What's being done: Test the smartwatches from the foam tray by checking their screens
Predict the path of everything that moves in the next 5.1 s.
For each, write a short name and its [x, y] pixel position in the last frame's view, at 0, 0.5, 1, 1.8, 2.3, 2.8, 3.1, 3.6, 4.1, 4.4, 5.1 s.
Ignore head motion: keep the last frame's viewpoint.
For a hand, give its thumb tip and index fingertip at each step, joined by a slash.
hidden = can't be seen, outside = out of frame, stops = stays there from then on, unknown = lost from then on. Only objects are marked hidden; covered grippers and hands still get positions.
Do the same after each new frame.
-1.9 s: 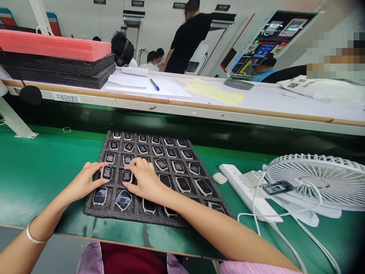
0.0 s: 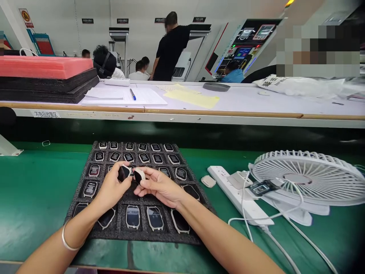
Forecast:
silver square smartwatch: [139, 176] [139, 175] [139, 176] [141, 177] [142, 177] [141, 177] [142, 177] [141, 179] [145, 171] stops
left hand: [131, 177]/[129, 164] [130, 177]/[129, 163] [132, 178]/[130, 165] [135, 178]/[132, 164] [134, 178]/[131, 164] [136, 178]/[133, 164] [136, 178]/[132, 164] [135, 178]/[132, 165] [129, 168]/[129, 161] [130, 168]/[129, 160] [133, 176]/[130, 166]
right hand: [140, 183]/[133, 171] [142, 181]/[135, 170] [143, 183]/[134, 171] [145, 182]/[135, 171] [146, 182]/[136, 172] [146, 183]/[137, 172] [146, 183]/[137, 173] [145, 184]/[136, 174] [146, 169]/[142, 164] [146, 172]/[142, 162] [145, 174]/[141, 165]

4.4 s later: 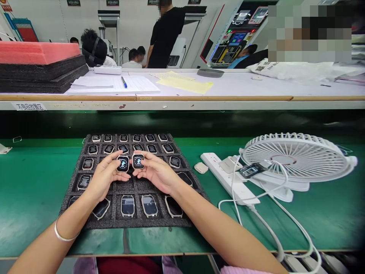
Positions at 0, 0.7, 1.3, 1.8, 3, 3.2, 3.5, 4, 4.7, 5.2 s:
silver square smartwatch: [123, 164] [123, 164] [123, 165] [125, 168] [124, 166] [124, 165] [136, 190] hidden [125, 160] [127, 163]
left hand: [122, 159]/[122, 152] [125, 167]/[123, 157] [126, 167]/[122, 157] [123, 162]/[124, 159] [129, 167]/[124, 159] [129, 168]/[124, 156] [150, 218]/[145, 174] unknown

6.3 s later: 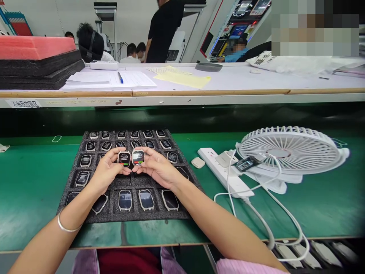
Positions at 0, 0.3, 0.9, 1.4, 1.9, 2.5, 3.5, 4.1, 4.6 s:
silver square smartwatch: [124, 158] [125, 159] [125, 158] [124, 159] [126, 159] [127, 161] [118, 71] hidden hidden
silver square smartwatch: [138, 157] [138, 157] [138, 157] [138, 157] [140, 157] [141, 157] [153, 72] hidden hidden
left hand: [127, 166]/[125, 150] [128, 167]/[125, 149] [128, 167]/[125, 149] [130, 167]/[125, 149] [127, 164]/[126, 149] [127, 163]/[128, 150] [118, 77]/[120, 36] unknown
right hand: [140, 166]/[136, 151] [141, 166]/[136, 151] [142, 167]/[136, 151] [140, 166]/[136, 150] [139, 164]/[137, 150] [138, 163]/[137, 151] [162, 37]/[148, 46] unknown

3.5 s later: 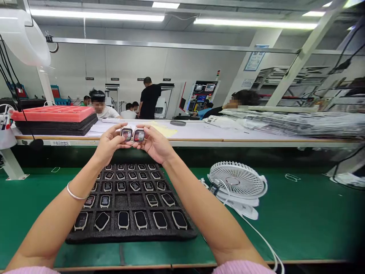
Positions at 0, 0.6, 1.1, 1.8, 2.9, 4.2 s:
silver square smartwatch: [127, 135] [126, 105] [127, 105] [124, 114] [121, 193] [123, 201]
silver square smartwatch: [139, 135] [141, 105] [143, 105] [139, 113] [133, 193] [136, 201]
left hand: [127, 138]/[127, 124] [132, 114]/[126, 91] [134, 114]/[127, 91] [132, 120]/[125, 100] [127, 197]/[124, 185] [125, 201]/[123, 192]
right hand: [141, 127]/[137, 128] [142, 112]/[139, 95] [143, 114]/[139, 95] [139, 120]/[136, 104] [134, 196]/[129, 185] [136, 204]/[134, 193]

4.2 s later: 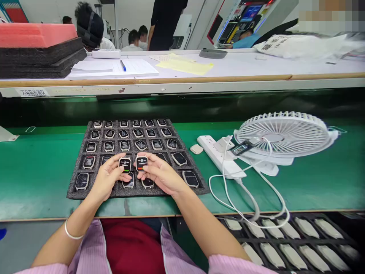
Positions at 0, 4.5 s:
left hand: [127, 166]/[125, 154] [166, 164]/[163, 156]

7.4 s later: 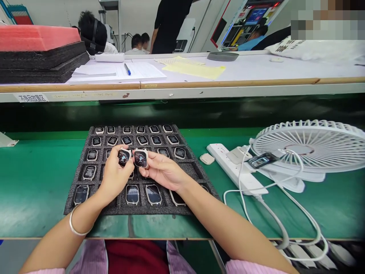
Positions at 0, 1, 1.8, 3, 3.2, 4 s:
silver square smartwatch: [124, 157] [124, 157] [125, 157] [124, 155] [128, 155] [131, 157]
left hand: [131, 158]/[127, 148] [134, 159]/[128, 148] [134, 158]/[129, 148] [133, 154]/[127, 146] [128, 148]/[127, 144] [131, 155]/[132, 147]
right hand: [145, 160]/[137, 156] [147, 160]/[138, 157] [147, 160]/[138, 158] [145, 156]/[137, 152] [148, 149]/[141, 147] [146, 158]/[143, 148]

